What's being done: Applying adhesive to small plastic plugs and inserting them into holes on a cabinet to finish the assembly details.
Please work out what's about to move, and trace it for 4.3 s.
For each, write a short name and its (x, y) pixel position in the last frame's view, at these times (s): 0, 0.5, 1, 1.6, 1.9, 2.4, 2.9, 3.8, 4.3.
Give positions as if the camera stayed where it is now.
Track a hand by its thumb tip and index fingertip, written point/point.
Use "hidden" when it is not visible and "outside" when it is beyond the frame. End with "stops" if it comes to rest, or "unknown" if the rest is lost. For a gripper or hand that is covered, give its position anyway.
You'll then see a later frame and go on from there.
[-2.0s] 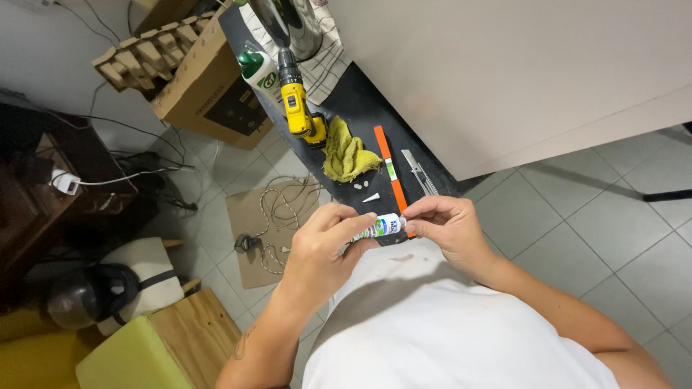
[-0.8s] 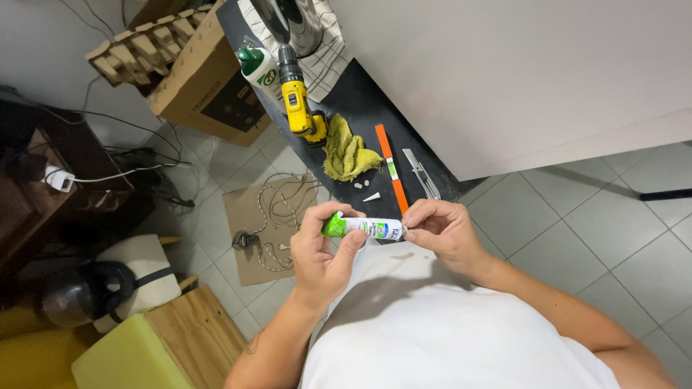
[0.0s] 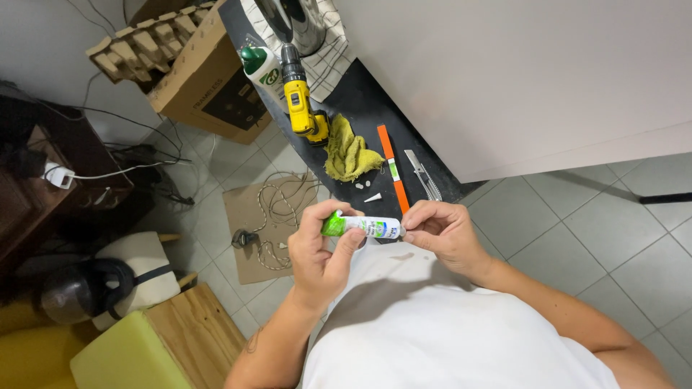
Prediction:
white and green adhesive tube: (364, 227) (362, 229) (369, 233) (369, 240) (368, 243) (337, 240) (343, 234) (359, 229) (362, 226)
small white plastic plug: (403, 230) (405, 231) (408, 237) (409, 238) (409, 239) (447, 244) outside outside outside
left hand: (358, 227)/(345, 207) (354, 231)/(343, 211) (362, 234)/(349, 214) (361, 242)/(350, 223) (363, 246)/(351, 227) (327, 245)/(314, 228) (337, 230)/(328, 218) (354, 229)/(349, 214) (359, 227)/(357, 216)
right hand: (400, 236)/(408, 227) (402, 236)/(410, 229) (402, 241)/(415, 233) (403, 242)/(419, 236) (404, 243)/(420, 238) (446, 247)/(460, 243) outside outside outside

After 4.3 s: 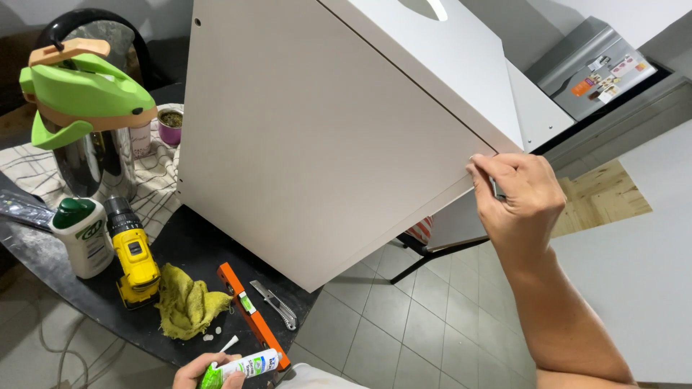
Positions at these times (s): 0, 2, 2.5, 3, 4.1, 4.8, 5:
white and green adhesive tube: (244, 367) hidden (212, 371) outside outside (277, 368) (280, 365)
small white plastic plug: hidden hidden hidden hidden (230, 320) (280, 331) (283, 327)
right hand: (475, 157)/(476, 161) (454, 193)/(467, 168) (404, 252)/(403, 247) (252, 336)/(251, 334) (238, 322)/(228, 318) (281, 322)/(283, 328) (284, 316)/(288, 321)

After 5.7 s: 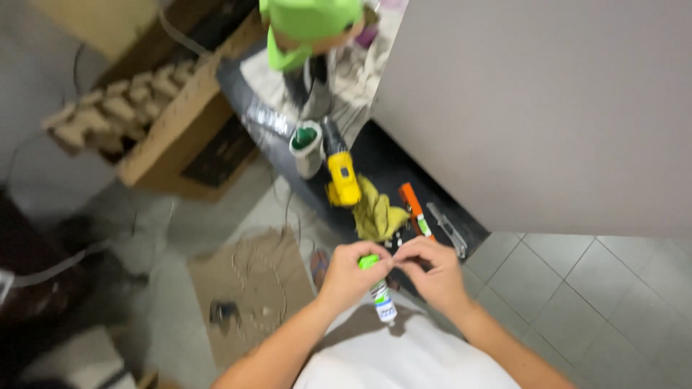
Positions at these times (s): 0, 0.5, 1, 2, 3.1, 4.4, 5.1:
white and green adhesive tube: (379, 293) (379, 285) (411, 284) (348, 240) (364, 275) (409, 265) (418, 230)
small white plastic plug: (394, 260) (401, 252) (435, 253) hidden (398, 247) (422, 233) (445, 235)
left hand: (390, 262)/(391, 257) (399, 254)/(398, 248) (431, 253)/(429, 251) (336, 214)/(339, 216) (369, 249)/(368, 245) (419, 236)/(419, 234) (421, 233)/(404, 214)
right hand: (395, 258)/(395, 259) (404, 245)/(402, 258) (436, 253)/(445, 254) (426, 239)/(426, 237) (399, 249)/(399, 247) (425, 238)/(424, 230) (441, 238)/(442, 227)

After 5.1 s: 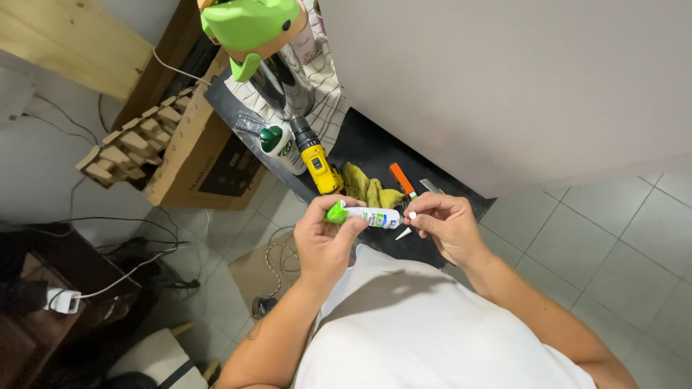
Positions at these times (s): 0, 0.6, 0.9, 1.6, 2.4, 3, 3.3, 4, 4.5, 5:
white and green adhesive tube: (365, 216) (374, 223) (368, 224) (373, 224) (366, 223) (306, 216) (292, 222) stops
small white plastic plug: (412, 215) (409, 222) (407, 222) (408, 222) (406, 217) (369, 122) outside outside outside outside
left hand: (366, 219)/(353, 202) (374, 228)/(363, 215) (368, 231)/(356, 218) (373, 231)/(360, 220) (366, 232)/(353, 222) (301, 218)/(292, 212) (288, 219)/(284, 217) stops
right hand: (407, 218)/(409, 208) (404, 227)/(406, 215) (403, 227)/(407, 214) (401, 228)/(405, 215) (402, 222)/(405, 212) (371, 123)/(371, 117) outside outside outside outside

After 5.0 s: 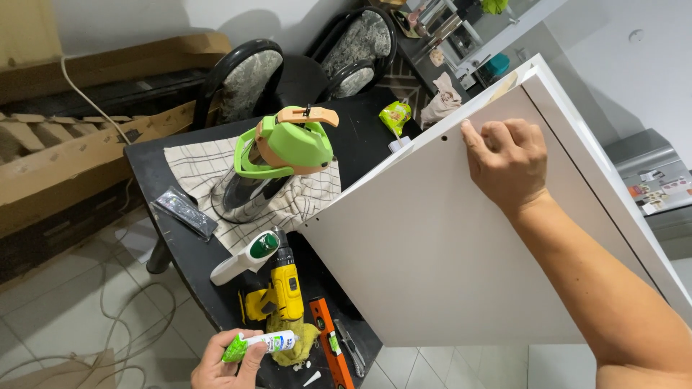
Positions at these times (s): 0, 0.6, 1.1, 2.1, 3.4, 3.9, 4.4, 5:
white and green adhesive tube: (262, 344) (260, 343) (261, 343) (261, 340) hidden hidden hidden (358, 342)
small white plastic plug: (464, 123) (465, 123) (464, 122) (465, 126) (465, 128) (465, 120) (453, 164) (407, 343)
right hand: (475, 128)/(463, 127) (472, 130)/(464, 132) (469, 140)/(477, 155) (462, 153)/(473, 160) (468, 152)/(469, 151) (469, 119)/(469, 121) (462, 156)/(457, 168) (406, 338)/(413, 345)

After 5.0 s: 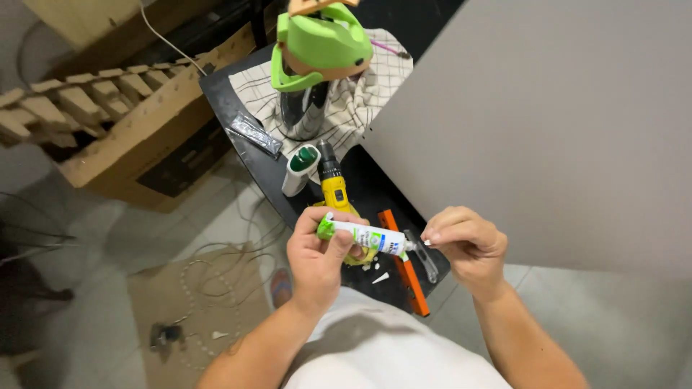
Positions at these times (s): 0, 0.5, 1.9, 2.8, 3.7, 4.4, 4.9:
white and green adhesive tube: (364, 236) (405, 244) (426, 257) (439, 259) (441, 262) (440, 260) (410, 248)
small white plastic plug: (427, 242) (450, 249) (445, 248) (450, 251) (450, 250) (448, 253) (468, 250)
left hand: (347, 231)/(343, 219) (394, 239)/(383, 225) (428, 264)/(404, 246) (439, 267)/(417, 254) (449, 271)/(426, 258) (445, 264)/(422, 252) (411, 256)/(390, 247)
right hand: (428, 237)/(432, 244) (445, 248)/(453, 245) (444, 251)/(447, 242) (446, 253)/(449, 245) (448, 252)/(453, 248) (447, 254)/(449, 251) (466, 253)/(469, 251)

